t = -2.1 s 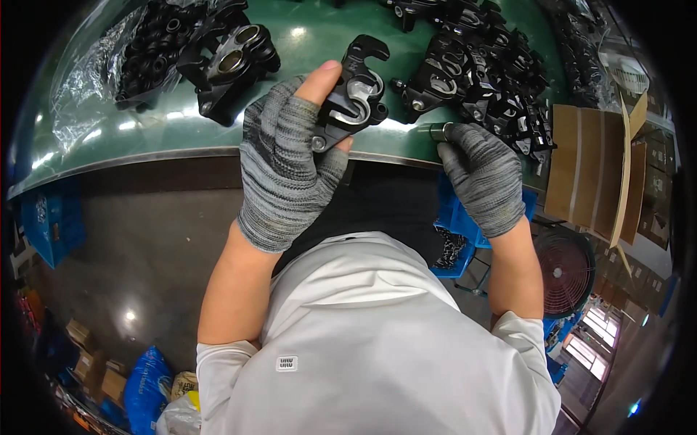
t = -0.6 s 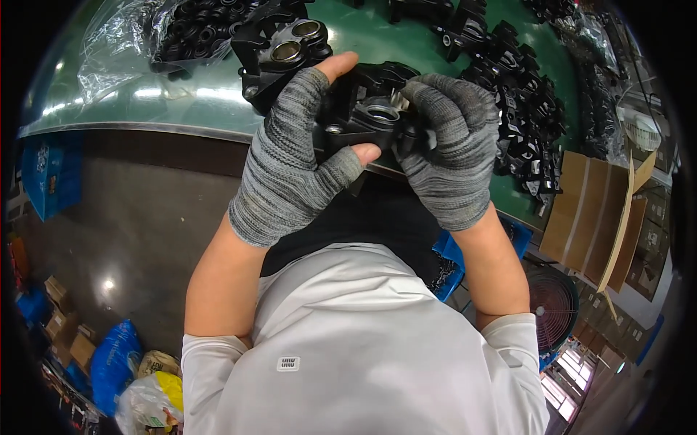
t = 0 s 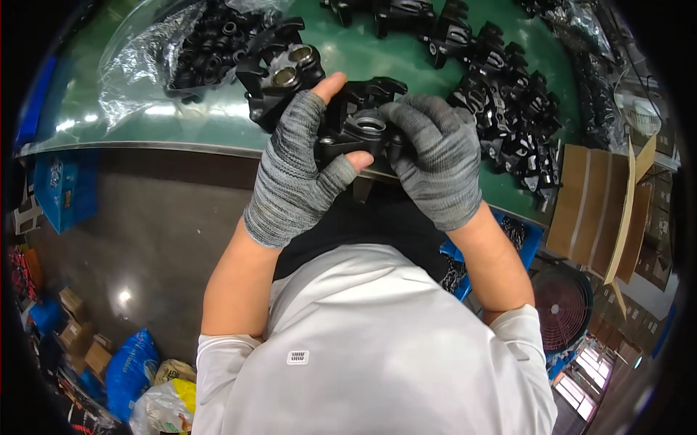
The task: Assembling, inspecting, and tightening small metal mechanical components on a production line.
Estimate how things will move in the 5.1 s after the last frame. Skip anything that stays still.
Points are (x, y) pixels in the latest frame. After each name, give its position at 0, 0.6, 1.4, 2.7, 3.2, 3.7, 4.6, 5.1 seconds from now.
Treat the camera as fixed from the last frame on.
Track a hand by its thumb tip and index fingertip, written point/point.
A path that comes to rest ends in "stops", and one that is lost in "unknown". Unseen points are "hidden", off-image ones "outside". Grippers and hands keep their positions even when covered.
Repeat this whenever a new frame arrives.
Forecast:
black brake caliper body: (362, 122) (358, 125) (346, 105) (314, 107) (347, 111) (322, 106) (361, 108) (381, 101)
small metal piston: hidden hidden hidden hidden (358, 98) (332, 94) (374, 95) (393, 88)
handful of metal pistons: hidden hidden hidden hidden hidden (624, 206) (492, 37) (509, 34)
left hand: (370, 160)/(339, 81) (370, 159)/(351, 81) (349, 137)/(314, 71) (335, 140)/(273, 83) (357, 147)/(311, 92) (337, 144)/(281, 89) (374, 145)/(328, 83) (379, 143)/(364, 71)
right hand: (402, 141)/(389, 111) (390, 136)/(384, 110) (596, 291)/(599, 293) (596, 178)/(599, 170) (558, 103)/(554, 95) (622, 206)/(624, 195) (502, 44)/(496, 28) (526, 60)/(528, 51)

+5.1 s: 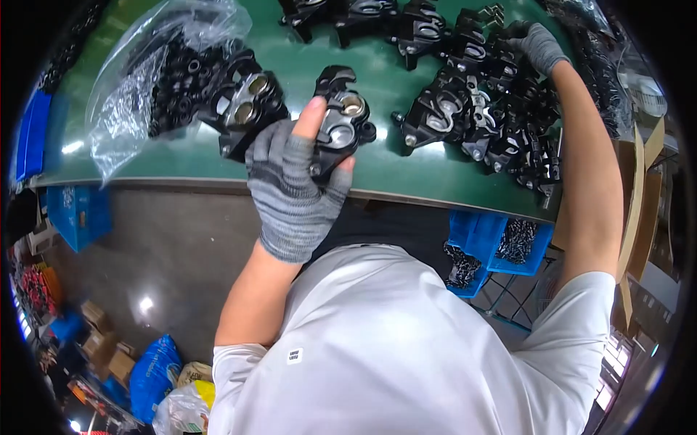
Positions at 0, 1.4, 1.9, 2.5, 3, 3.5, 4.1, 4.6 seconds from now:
black brake caliper body: (340, 120) (374, 156) (371, 161) (366, 165) (371, 173) (368, 165) (382, 149) (375, 162)
steel rod: (548, 196) hidden (557, 173) (591, 211) (550, 212) (378, 220) (405, 236) (414, 216)
small metal piston: (351, 104) hidden (382, 144) (383, 148) hidden hidden hidden hidden
left hand: (349, 159)/(313, 97) (367, 184)/(362, 138) (381, 179)/(374, 138) (379, 188)/(350, 132) (371, 183)/(356, 134) (357, 171)/(369, 134) (374, 172)/(357, 130) (378, 177)/(361, 132)
right hand: (513, 41)/(514, 31) (442, 180)/(437, 139) (549, 172)/(560, 169) (631, 199)/(627, 181) unknown

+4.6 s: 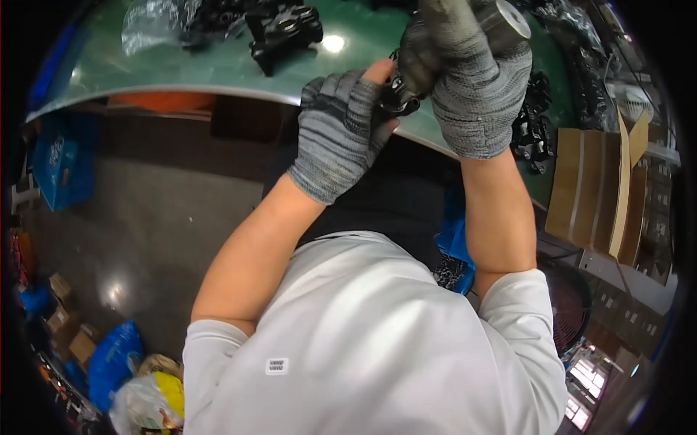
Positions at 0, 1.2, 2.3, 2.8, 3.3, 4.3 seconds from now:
steel rod: (468, 49) (494, 49) (453, 36) (447, 29) (465, 51) (460, 50)
left hand: (396, 115)/(394, 55) (391, 112)/(390, 47) (381, 120)/(391, 70) (387, 119)/(401, 68) (386, 114)/(399, 64) (388, 114)/(402, 62)
right hand: (421, 7)/(428, 8) (498, 32)/(464, 25) outside outside/(415, 5) outside (519, 1)/outside

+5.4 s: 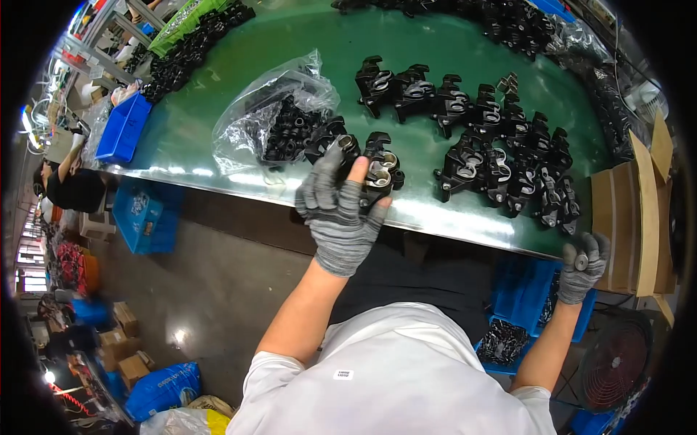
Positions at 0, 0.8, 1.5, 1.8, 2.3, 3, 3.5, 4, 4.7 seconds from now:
black brake caliper body: (378, 169) (364, 139) stops
black brake caliper body: (462, 167) (463, 165) (405, 167) (405, 167) (426, 161) (415, 162) (424, 159) (428, 160) (431, 162)
steel rod: (580, 257) (583, 229) (578, 236) stops
small metal piston: (386, 160) (371, 128) stops
small metal piston: (378, 176) (365, 143) stops
small metal piston: hidden hidden hidden hidden hidden hidden (531, 90) (445, 146) hidden
left hand: (386, 195)/(362, 156) (455, 196)/(456, 151) (405, 185)/(387, 147) (416, 191)/(389, 146) (421, 186)/(405, 145) (418, 196)/(398, 154) (433, 194)/(409, 140) (429, 193)/(422, 138) (427, 195)/(429, 150)
right hand: (573, 239)/(586, 231) (567, 243)/(585, 216) unknown

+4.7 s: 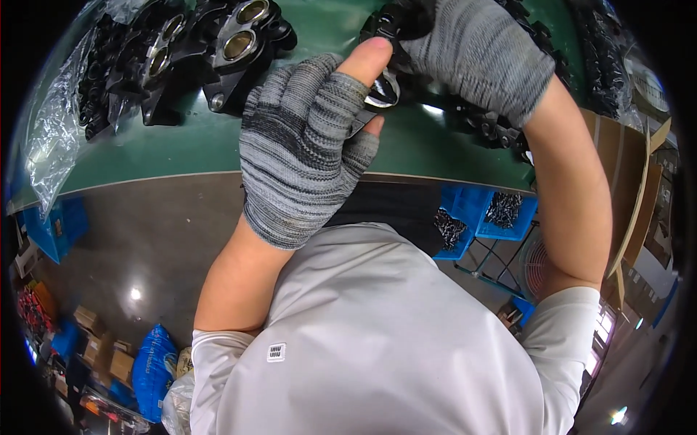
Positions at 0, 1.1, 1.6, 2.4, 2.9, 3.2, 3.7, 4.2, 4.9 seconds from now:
black brake caliper body: (383, 67) (367, 73) (353, 80) (375, 67) (364, 80) (378, 71) (366, 96) (383, 80) (375, 77)
left hand: (368, 117)/(383, 45) (362, 117)/(357, 40) (362, 121)/(351, 38) (375, 111)/(360, 32) (362, 125)/(330, 48) (370, 111)/(369, 34) (371, 126)/(366, 35) (374, 116)/(393, 47) (369, 116)/(373, 44)
right hand: (397, 40)/(418, 26) (403, 70)/(393, 51) (348, 55)/(350, 12) outside outside outside (406, 104)/(396, 77) (414, 104)/(406, 74) (552, 181)/(555, 160)

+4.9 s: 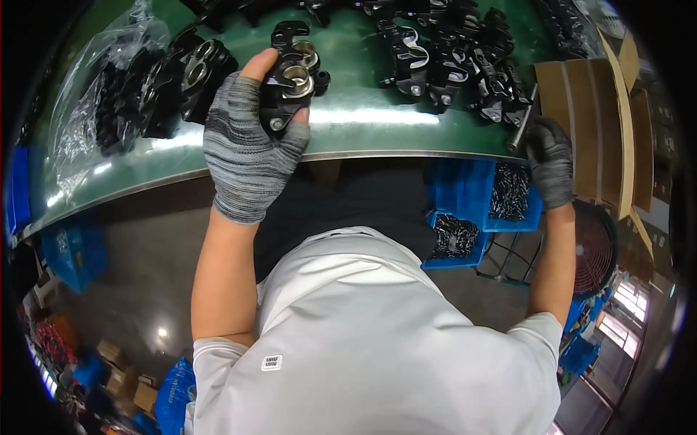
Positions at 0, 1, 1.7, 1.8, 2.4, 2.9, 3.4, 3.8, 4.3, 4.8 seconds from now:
black brake caliper body: (292, 76) (311, 109) (319, 112) (317, 109) (316, 107) (323, 110) stops
steel rod: (523, 122) (581, 161) (254, 176) (256, 155) (247, 105) (197, 342) (288, 184) (369, 115) (362, 123) (294, 199)
small metal piston: (304, 55) (317, 94) (327, 98) hidden hidden hidden (322, 102) (324, 102) stops
small metal piston: (295, 78) (311, 124) (320, 126) (319, 128) (322, 127) (325, 126) (318, 129) (322, 124) stops
left hand: (302, 110)/(276, 51) (319, 148)/(299, 95) (321, 143)/(295, 96) (322, 144)/(298, 97) (322, 144)/(301, 97) (325, 147)/(311, 97) (325, 146)/(309, 94) (325, 151)/(309, 94) (325, 152)/(308, 95) (332, 144)/(310, 95)
right hand: (536, 145)/(530, 121) (604, 141)/(609, 118) (214, 24)/outside unknown

